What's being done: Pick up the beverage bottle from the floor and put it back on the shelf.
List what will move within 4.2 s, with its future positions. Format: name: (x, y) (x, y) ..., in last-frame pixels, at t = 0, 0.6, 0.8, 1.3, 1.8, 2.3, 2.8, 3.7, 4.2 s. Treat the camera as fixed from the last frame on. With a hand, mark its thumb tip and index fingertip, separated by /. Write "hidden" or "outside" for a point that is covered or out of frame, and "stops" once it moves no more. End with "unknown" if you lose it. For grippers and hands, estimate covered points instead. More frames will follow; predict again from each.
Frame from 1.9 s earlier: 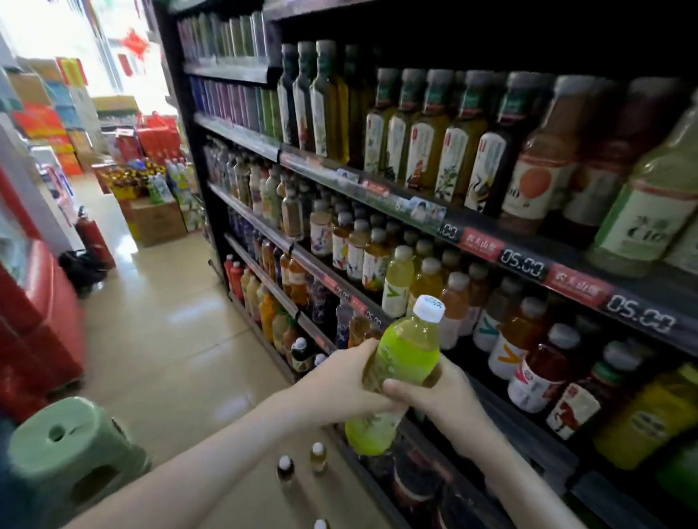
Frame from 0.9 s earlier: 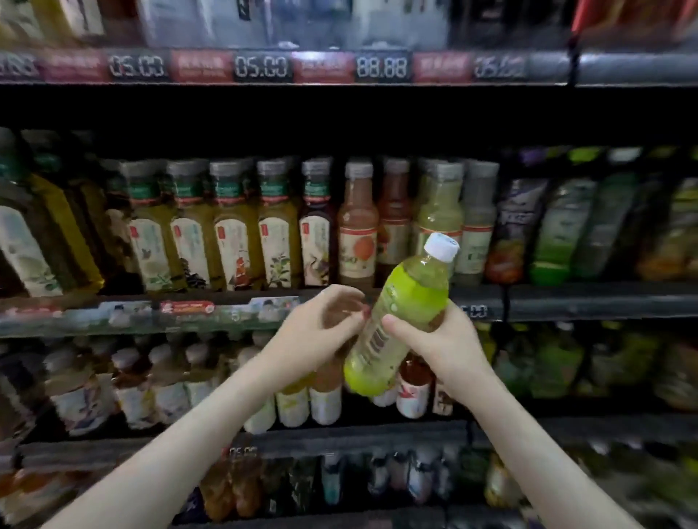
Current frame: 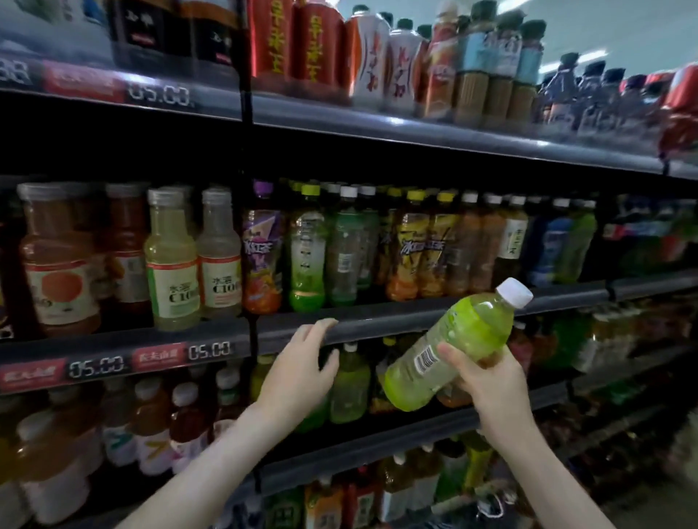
lime-green drink bottle: (454, 347) (552, 295) (611, 281) (660, 243) (602, 240) (613, 235) (593, 263) hidden hidden
left hand: (341, 345)/(339, 312) (497, 302)/(499, 276) (543, 288)/(542, 263) (579, 266)/(572, 224) (558, 260)/(563, 221) (551, 262)/(556, 227) (519, 357)/(512, 347) outside outside
right hand: (440, 352)/(449, 331) (538, 293)/(545, 295) (595, 281)/(602, 284) (631, 249)/(648, 242) (584, 241)/(594, 233) (582, 253)/(610, 237) (530, 342)/(519, 337) outside outside

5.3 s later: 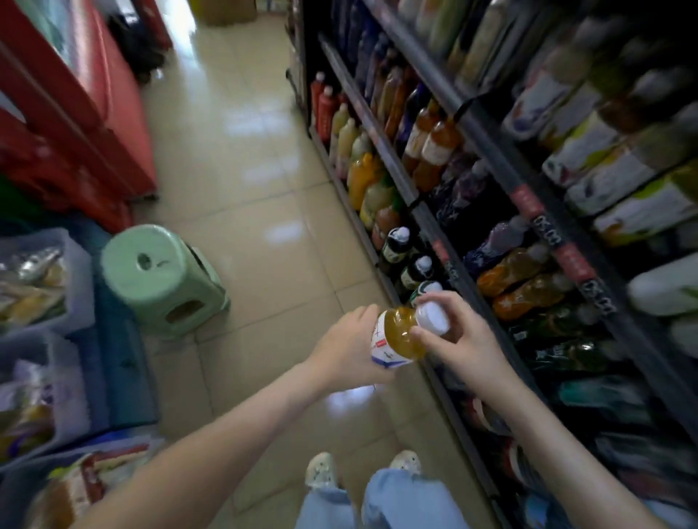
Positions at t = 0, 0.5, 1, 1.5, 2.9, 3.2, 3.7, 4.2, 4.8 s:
tea bottle with grape and blue label: (406, 334) (478, 216) (500, 149) (502, 143) outside (690, 272) (667, 248) (674, 243) (675, 244)
amber tea bottle with green-and-white label: (654, 207) (654, 207) (654, 207) (654, 207) (659, 205) (654, 202) (652, 200) (677, 187) (649, 199)
left hand: (401, 365)/(383, 327) (518, 192)/(474, 194) (494, 137)/(475, 118) (481, 83)/(484, 96) (617, 177)/(676, 184) (616, 167)/(671, 177) (611, 174)/(675, 181) (638, 196)/outside (389, 262)/(400, 258)
right hand: (411, 333)/(417, 303) (499, 170)/(502, 164) (513, 90)/(516, 100) (530, 90)/(528, 103) outside outside (654, 203)/outside (646, 254)/outside (407, 308)/(413, 300)

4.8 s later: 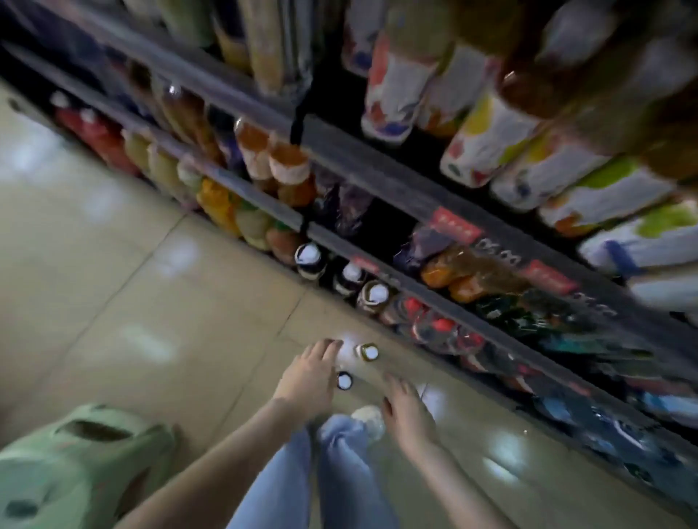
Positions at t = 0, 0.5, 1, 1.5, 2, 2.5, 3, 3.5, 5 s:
dark red drink bottle with white label: (344, 381) (332, 376) (317, 394) (373, 368) hidden hidden hidden hidden hidden
left hand: (334, 368)/(339, 339) (305, 401)/(305, 381) (307, 416)/(304, 377) (397, 436)/(392, 328) unknown
right hand: (385, 394)/(383, 370) (333, 392)/(341, 372) (319, 397)/(328, 385) (377, 348)/(414, 292) unknown

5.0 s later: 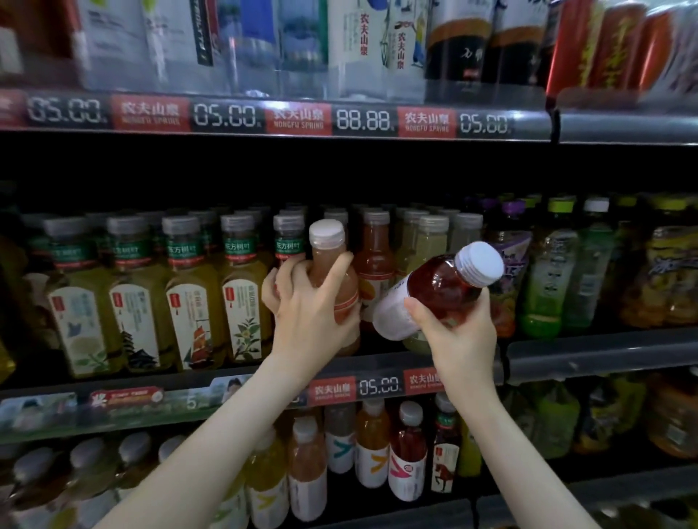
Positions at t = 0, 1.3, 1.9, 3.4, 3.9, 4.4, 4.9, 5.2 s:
dark red drink bottle with white label: (436, 291) (400, 461) (341, 487) outside outside (41, 446) (448, 496) (456, 446)
dark tea bottle with red horse label: (444, 447) (444, 447) (445, 444) outside outside outside stops
left hand: (353, 303)/(341, 254) (419, 506)/(392, 441) outside/(334, 479) outside outside (68, 528)/(79, 438) (355, 508)/(369, 475) (411, 499)/(422, 445)
right hand: (406, 303)/(448, 270) (459, 437)/(464, 406) (435, 436)/(449, 394) outside outside (11, 502)/(69, 415) (424, 503)/(469, 475) (432, 454)/(466, 428)

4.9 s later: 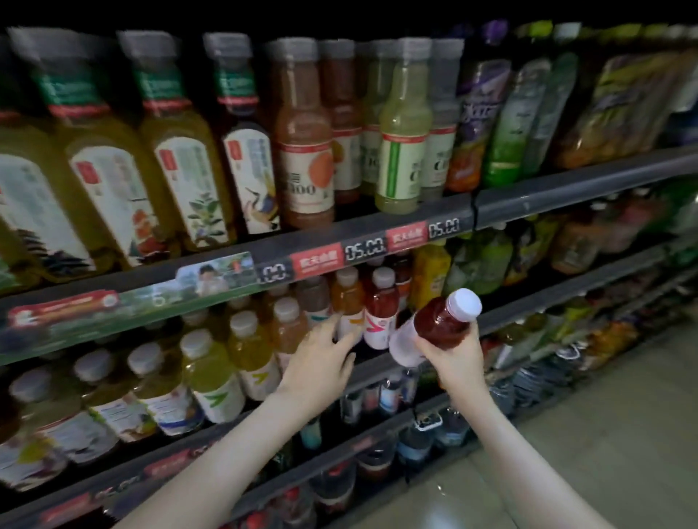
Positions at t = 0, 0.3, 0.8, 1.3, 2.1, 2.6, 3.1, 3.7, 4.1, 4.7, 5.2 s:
dark red drink bottle with white label: (434, 328) (421, 299) (410, 304) (412, 310) stops
left hand: (351, 359)/(357, 332) (392, 343)/(396, 301) (388, 363)/(386, 329) outside outside outside outside outside outside outside outside
right hand: (410, 340)/(444, 312) (405, 306)/(431, 280) (403, 321)/(414, 301) (306, 527)/(303, 513) outside outside outside outside outside outside outside

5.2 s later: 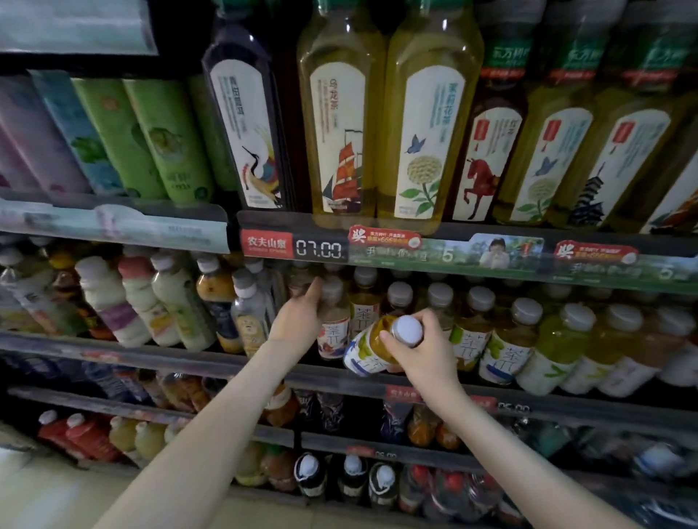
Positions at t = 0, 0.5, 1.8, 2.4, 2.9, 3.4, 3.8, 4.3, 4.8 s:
tea bottle with grape and blue label: (381, 345) (361, 349) (349, 330) (350, 331) (352, 336) (329, 346) (334, 333) (346, 343) (398, 349)
pale tea bottle with red-and-white label: (333, 320) (316, 330) (320, 317) (312, 306) (313, 301) stops
amber tea bottle with yellow-and-white label: (398, 300) (398, 300) (398, 300) (398, 300) (386, 325) (375, 350) (371, 339) (389, 324) (389, 324)
amber tea bottle with green-and-white label: (471, 330) (471, 330) (471, 330) (471, 330) (471, 330) (471, 330) (471, 330) (467, 340) (473, 357)
left hand: (321, 305)/(318, 278) (313, 321)/(298, 297) (335, 316)/(326, 270) (353, 330)/(338, 273) (364, 330)/(352, 309) (335, 342)/(317, 322) (342, 322)/(327, 305) (357, 319)/(340, 305) (409, 328)/(395, 311)
right hand: (380, 333)/(405, 331) (376, 334)/(397, 333) (347, 306)/(370, 280) (363, 327)/(377, 279) (399, 313)/(402, 274) (395, 353)/(402, 319) (397, 314)/(407, 279) (469, 325)/(464, 301) (483, 373)/(486, 345)

